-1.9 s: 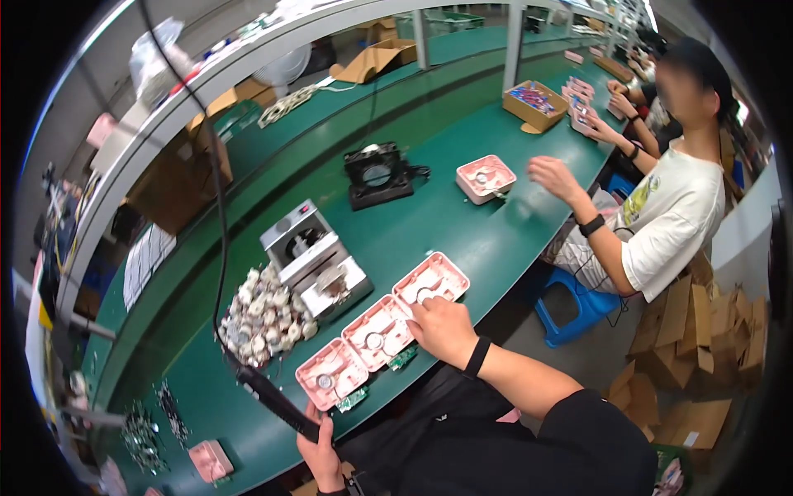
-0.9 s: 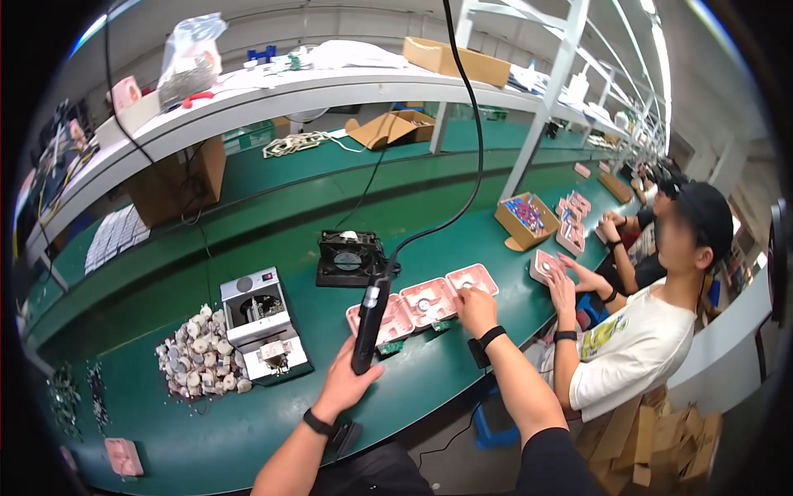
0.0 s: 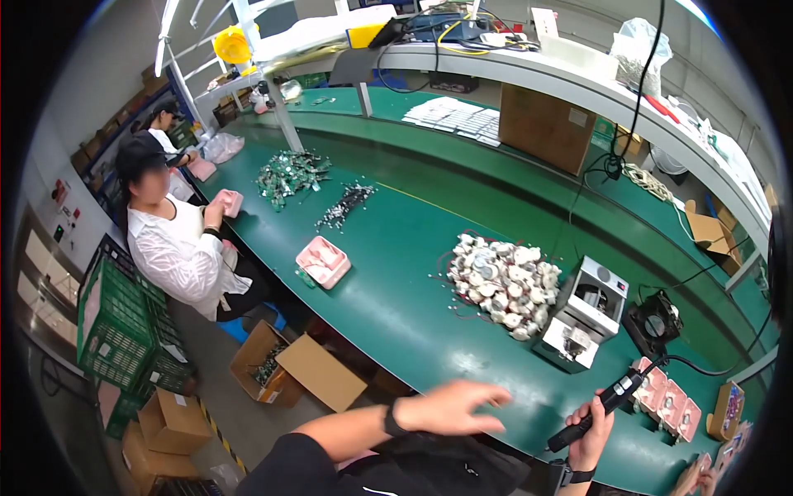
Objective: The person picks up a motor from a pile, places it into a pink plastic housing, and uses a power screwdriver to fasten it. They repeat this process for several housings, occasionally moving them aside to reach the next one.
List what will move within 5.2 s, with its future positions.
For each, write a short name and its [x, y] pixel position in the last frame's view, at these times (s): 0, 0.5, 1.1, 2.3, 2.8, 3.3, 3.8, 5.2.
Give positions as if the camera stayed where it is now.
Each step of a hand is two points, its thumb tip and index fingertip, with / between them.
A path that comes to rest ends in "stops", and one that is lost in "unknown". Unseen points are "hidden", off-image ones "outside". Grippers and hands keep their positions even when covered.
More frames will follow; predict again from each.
black power screwdriver: [597, 409] [601, 422] [596, 425] [614, 404] [617, 406] [616, 395] [608, 401] [609, 398]
pink plastic housing: [323, 262] [330, 266] [364, 297] [513, 384] [522, 390] stops
pink plastic housing: [228, 202] [228, 202] [322, 257] [465, 350] [474, 359] stops
small white motor with wires: hidden hidden hidden hidden [483, 266] [472, 256] [459, 238] [453, 280]
left hand: [496, 418]/[503, 391] [310, 256]/[308, 252] [340, 279]/[336, 277] [490, 374]/[483, 366] [482, 275]/[483, 260] [475, 265]/[477, 256] [461, 241]/[463, 230] [453, 289]/[467, 269]
right hand: [601, 400]/[598, 393] [609, 409]/[609, 402] [591, 415]/[598, 407] [603, 389]/[621, 385] [607, 389]/[621, 387] [605, 380]/[616, 378] [597, 384]/[611, 382] [589, 382]/[608, 379]

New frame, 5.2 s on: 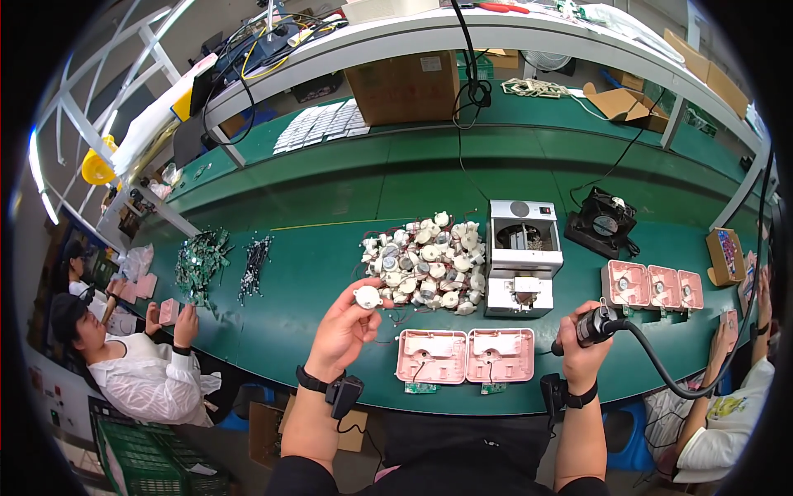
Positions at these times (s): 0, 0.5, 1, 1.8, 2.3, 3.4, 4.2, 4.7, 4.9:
black power screwdriver: [590, 329] [591, 326] [592, 324] [598, 325] [595, 326] [507, 336] [454, 332] [584, 275] [575, 252]
small white motor with wires: [367, 298] [371, 299] [366, 314] [413, 361] [421, 354] stops
left hand: [370, 307]/[376, 279] [361, 302]/[379, 287] [346, 306]/[370, 298] [404, 370]/[414, 357] [416, 361]/[424, 349] [424, 361]/[429, 344] [425, 361]/[427, 343] [419, 380]/[407, 323] [420, 392]/[409, 324]

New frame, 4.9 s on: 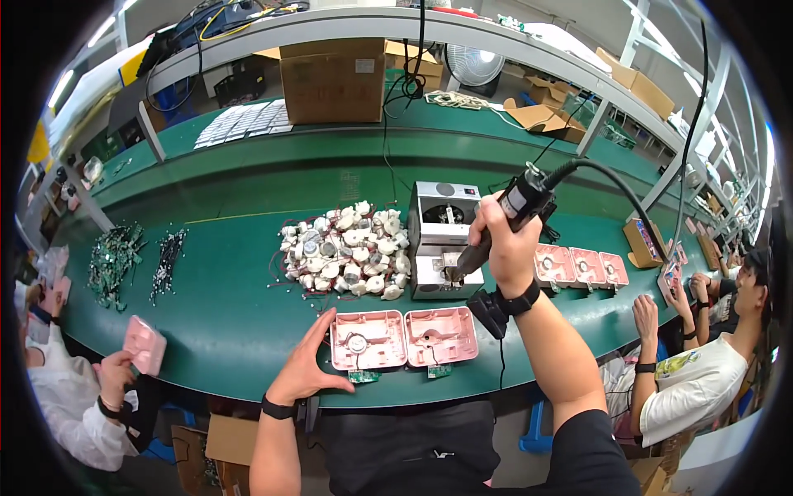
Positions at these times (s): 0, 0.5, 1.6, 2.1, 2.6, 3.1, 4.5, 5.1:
black power screwdriver: [508, 213] [389, 309] [390, 292] [541, 301] [523, 207] [546, 256] [554, 313] [581, 318]
small white motor with wires: hidden hidden hidden hidden [298, 263] [317, 307] [429, 381] [421, 343]
left hand: [354, 387]/[333, 313] [357, 382]/[337, 313] [345, 376]/[323, 315] [312, 281]/[319, 260] [293, 271]/[302, 252] [324, 313]/[327, 289] [445, 396]/[448, 377] [438, 359]/[432, 339]
right hand: [486, 204]/[487, 209] [348, 318]/[359, 290] [354, 295]/[364, 276] [515, 296]/[525, 280] [502, 194]/[504, 199] [527, 241]/[523, 242] [533, 339]/[513, 326] [544, 344]/[538, 308]

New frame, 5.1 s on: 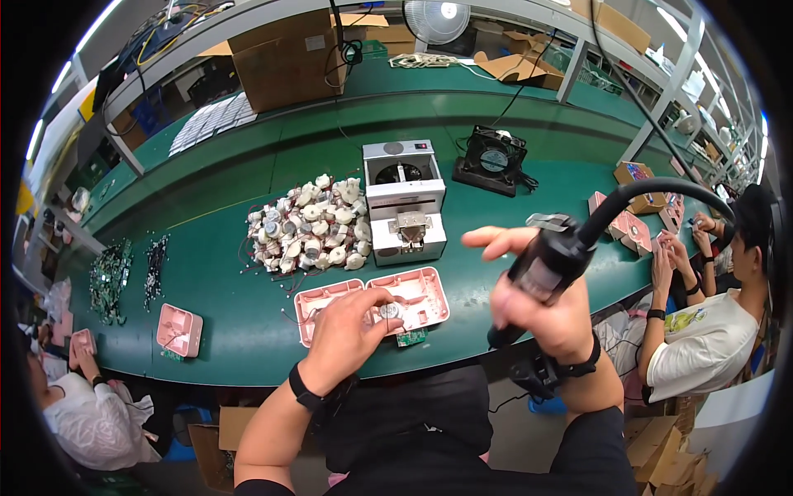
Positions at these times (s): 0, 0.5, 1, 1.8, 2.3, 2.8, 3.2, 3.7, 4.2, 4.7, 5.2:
black power screwdriver: [539, 275] [552, 276] [489, 264] [433, 256] [464, 171] [419, 260] [414, 259] [404, 265] [371, 354] [248, 318] [266, 311]
pink plastic housing: [410, 299] [410, 299] [410, 299] [410, 299] [410, 299] [410, 299] [410, 299] [410, 299] [410, 299] [412, 291] [552, 252]
pink plastic housing: [328, 311] [328, 311] [328, 311] [328, 311] [328, 311] [328, 311] [328, 311] [328, 311] [328, 311] [334, 315] [497, 258]
small white motor with wires: [322, 318] [322, 318] [322, 318] [322, 318] [322, 318] [322, 318] [322, 318] [322, 318] [322, 318] [324, 319] [489, 260]
small white motor with wires: [390, 311] [396, 307] [397, 304] [402, 306] [402, 306] [402, 306] hidden hidden hidden [398, 298] [545, 252]
left hand: [401, 328]/[393, 306] [398, 316]/[395, 294] [395, 315]/[395, 293] [395, 313]/[395, 293] [398, 334]/[384, 277] [398, 338]/[382, 277] [399, 337]/[382, 279] [398, 337]/[383, 278] [392, 439]/[382, 393] [290, 352]/[281, 346] [301, 350]/[298, 349]
right hand: [492, 308]/[484, 266] [515, 295]/[513, 257] [448, 265]/[464, 240] [398, 263]/[406, 248] [440, 155]/[441, 154] [380, 262]/[390, 240] [375, 265]/[386, 244] [370, 268]/[381, 249] [336, 355]/[350, 340] [382, 319]/[390, 323] [532, 267]/[535, 270]

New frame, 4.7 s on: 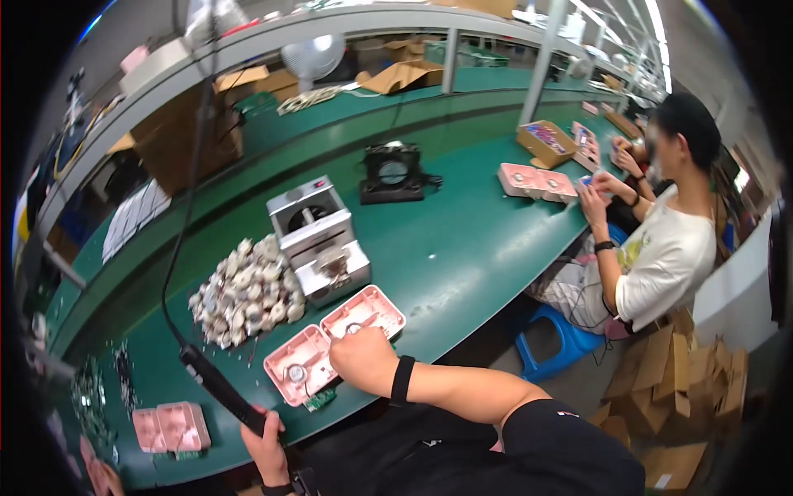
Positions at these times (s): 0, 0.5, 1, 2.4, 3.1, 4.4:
black power screwdriver: [226, 393] [239, 381] [239, 392] [461, 253] [474, 256] [460, 248]
pink plastic housing: [364, 317] [487, 234] [488, 192] [526, 204] stops
pink plastic housing: [301, 365] [437, 257] [442, 206] [395, 202] stops
pink plastic housing: [183, 427] [183, 427] [183, 427] [242, 399] [358, 340] [358, 340]
pink plastic housing: [149, 430] [149, 430] [149, 430] [193, 423] [297, 371] [297, 371]
small white motor with wires: [295, 372] [430, 262] hidden hidden hidden hidden
small white motor with wires: [354, 329] [480, 236] hidden hidden hidden hidden
left hand: [275, 413]/[265, 410] [284, 407]/[281, 407] [291, 414]/[278, 413] [224, 420]/[218, 416] [283, 355]/[265, 338] [201, 415]/[206, 403]
right hand: [346, 353]/[355, 354] [472, 255]/[475, 257] [471, 203]/[473, 202] [444, 249]/[451, 230] [454, 249]/[464, 236] [440, 241]/[439, 234]

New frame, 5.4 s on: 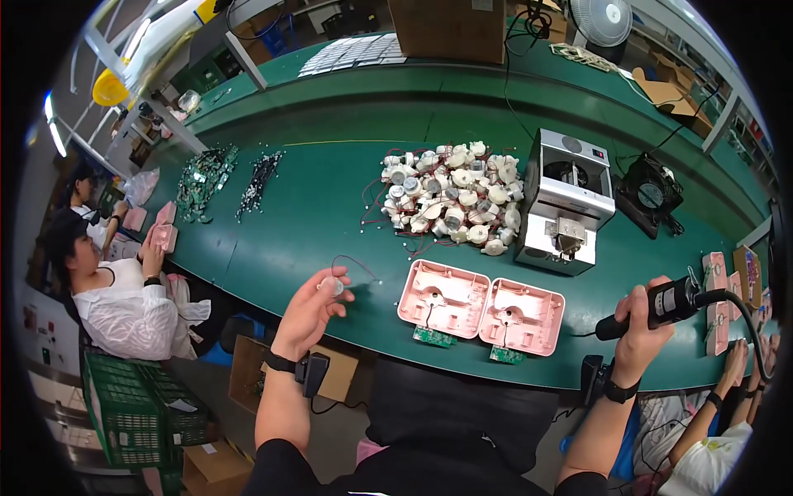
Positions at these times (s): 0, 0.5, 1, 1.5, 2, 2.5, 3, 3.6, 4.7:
small white motor with wires: [331, 286] [356, 300] [366, 314] [396, 316] [425, 309] [429, 295] stops
small white motor with wires: hidden hidden hidden hidden hidden hidden hidden [393, 182] [510, 325]
left hand: [333, 281]/[342, 270] [352, 306]/[364, 286] [372, 318]/[382, 302] [404, 328]/[408, 308] [426, 320]/[430, 300] [430, 309]/[431, 287] [424, 304]/[434, 275] [395, 189]/[398, 170] [498, 334]/[516, 318]

